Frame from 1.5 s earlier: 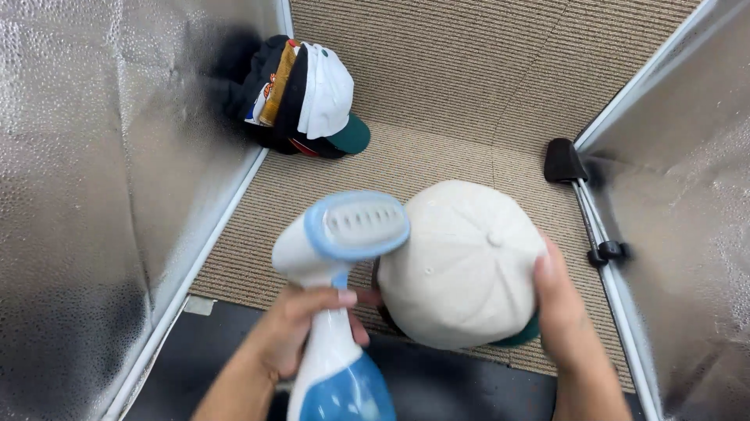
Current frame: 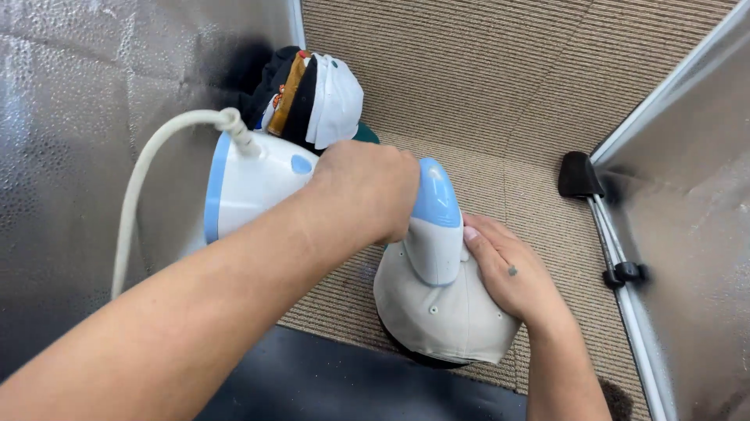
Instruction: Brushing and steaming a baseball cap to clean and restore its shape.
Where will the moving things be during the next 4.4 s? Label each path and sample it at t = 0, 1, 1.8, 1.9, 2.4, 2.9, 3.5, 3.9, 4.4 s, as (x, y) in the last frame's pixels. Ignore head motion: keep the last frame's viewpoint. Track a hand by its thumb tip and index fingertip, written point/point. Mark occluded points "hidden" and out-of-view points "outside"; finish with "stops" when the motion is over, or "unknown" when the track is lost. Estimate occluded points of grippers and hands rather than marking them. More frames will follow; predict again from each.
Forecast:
white and blue handheld steamer: (322, 193) (299, 242) (289, 346) (302, 370) (348, 371) (301, 337) (312, 334) (337, 376) (368, 396)
beige cap with green brim: (448, 298) (454, 296) (453, 289) (453, 290) (449, 286) (452, 285) (448, 287) stops
left hand: (378, 204)/(381, 193) (366, 237)/(369, 229) (343, 334)/(301, 299) (347, 360)/(342, 316) (361, 381)/(352, 354) (341, 302)/(337, 317) (344, 287)/(340, 293) (354, 356)/(352, 354) (382, 395)/(375, 378)
right hand: (468, 230)/(452, 220) (471, 223)/(454, 218) (461, 228)/(453, 218) (458, 230)/(455, 217) (458, 226)/(456, 219) (462, 226)/(458, 217) (459, 227)/(457, 217) (452, 220)/(454, 211) (452, 223)/(453, 211)

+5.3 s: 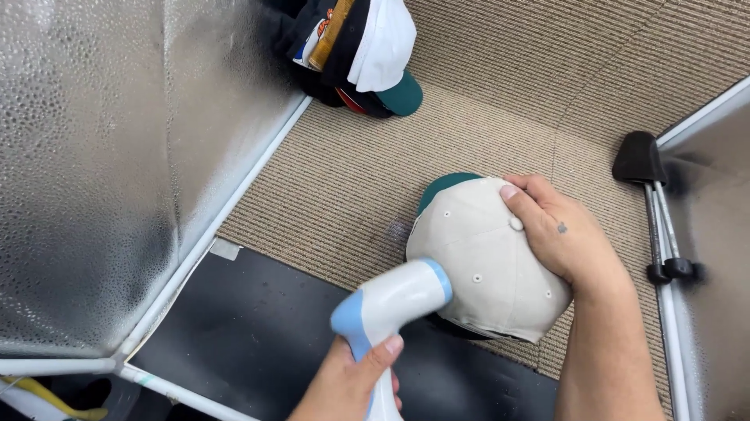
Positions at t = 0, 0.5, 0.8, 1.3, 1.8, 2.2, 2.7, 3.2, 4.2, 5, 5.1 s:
white and blue handheld steamer: (375, 339) (367, 331) (354, 333) (326, 284) (339, 206) (379, 108) (426, 99) (436, 64) (329, 154) (443, 227) (459, 225)
beige cap with green brim: (487, 257) (494, 257) (492, 258) (492, 265) (486, 264) (486, 267) (478, 267) (478, 268) (484, 268) (492, 225) (492, 219)
left hand: (389, 344)/(379, 325) (383, 318)/(379, 315) (379, 330)/(372, 316) (361, 264)/(356, 268) (378, 193)/(372, 174) (436, 142)/(431, 114) (472, 134)/(469, 130) (476, 137)/(478, 122) (408, 176)/(409, 176) (549, 255)/(556, 204) (548, 264)/(553, 224)
right hand: (513, 195)/(508, 185) (518, 195)/(513, 187) (517, 197)/(512, 188) (512, 202)/(505, 193) (516, 193)/(493, 192) (539, 188)/(524, 170) (546, 213)/(533, 190) (549, 209)/(538, 192) (542, 208)/(523, 200) (530, 196)/(512, 206) (530, 198)/(512, 205)

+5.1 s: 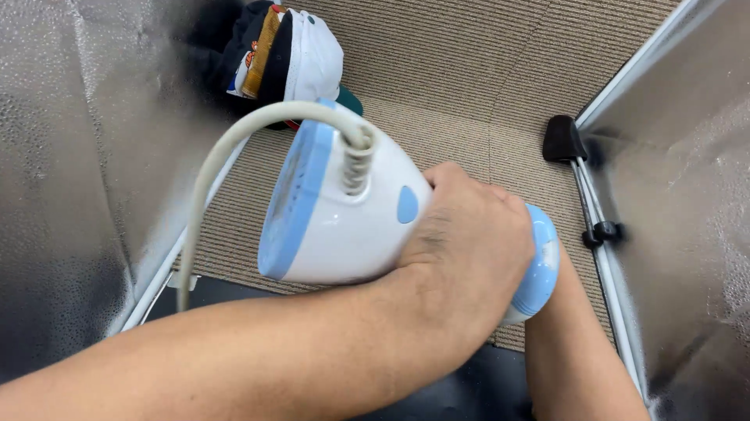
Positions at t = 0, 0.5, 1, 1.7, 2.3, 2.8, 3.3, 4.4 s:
white and blue handheld steamer: (393, 222) (396, 238) (276, 335) (284, 289) (278, 286) (216, 139) (213, 147) (219, 153)
beige cap with green brim: (434, 212) (434, 185) (438, 251) (432, 253) stops
left hand: (474, 245)/(473, 208) (482, 239)/(477, 193) (312, 329)/(285, 286) (327, 262)/(325, 263) (329, 258)/(330, 256) (244, 146)/(187, 134) (244, 158)/(186, 144) (404, 322)/(353, 266)
right hand: (461, 188)/(450, 196) (461, 183)/(444, 186) (459, 191)/(451, 183) (450, 193)/(455, 188) (453, 194)/(458, 191) (455, 192)/(461, 191) (455, 193)/(454, 191) (554, 337)/(594, 324)

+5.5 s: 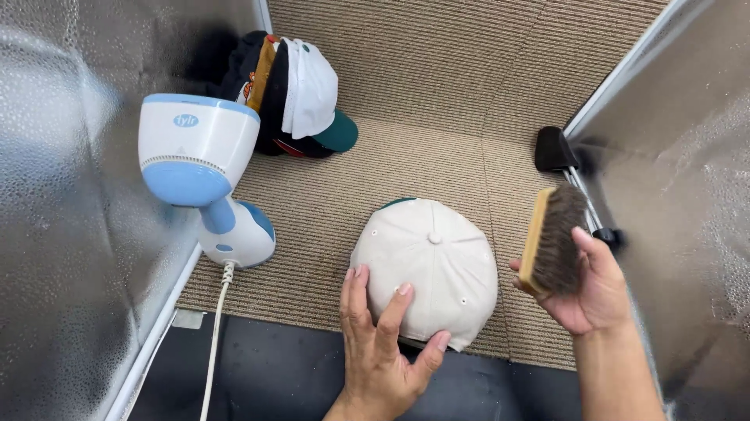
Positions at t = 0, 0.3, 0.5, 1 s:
wooden bristle brush: (553, 241) (542, 210) (395, 247) (429, 167)
right hand: (582, 235)/(544, 221) (565, 196)/(537, 173) (414, 264)/(399, 236) (432, 169)/(445, 155)

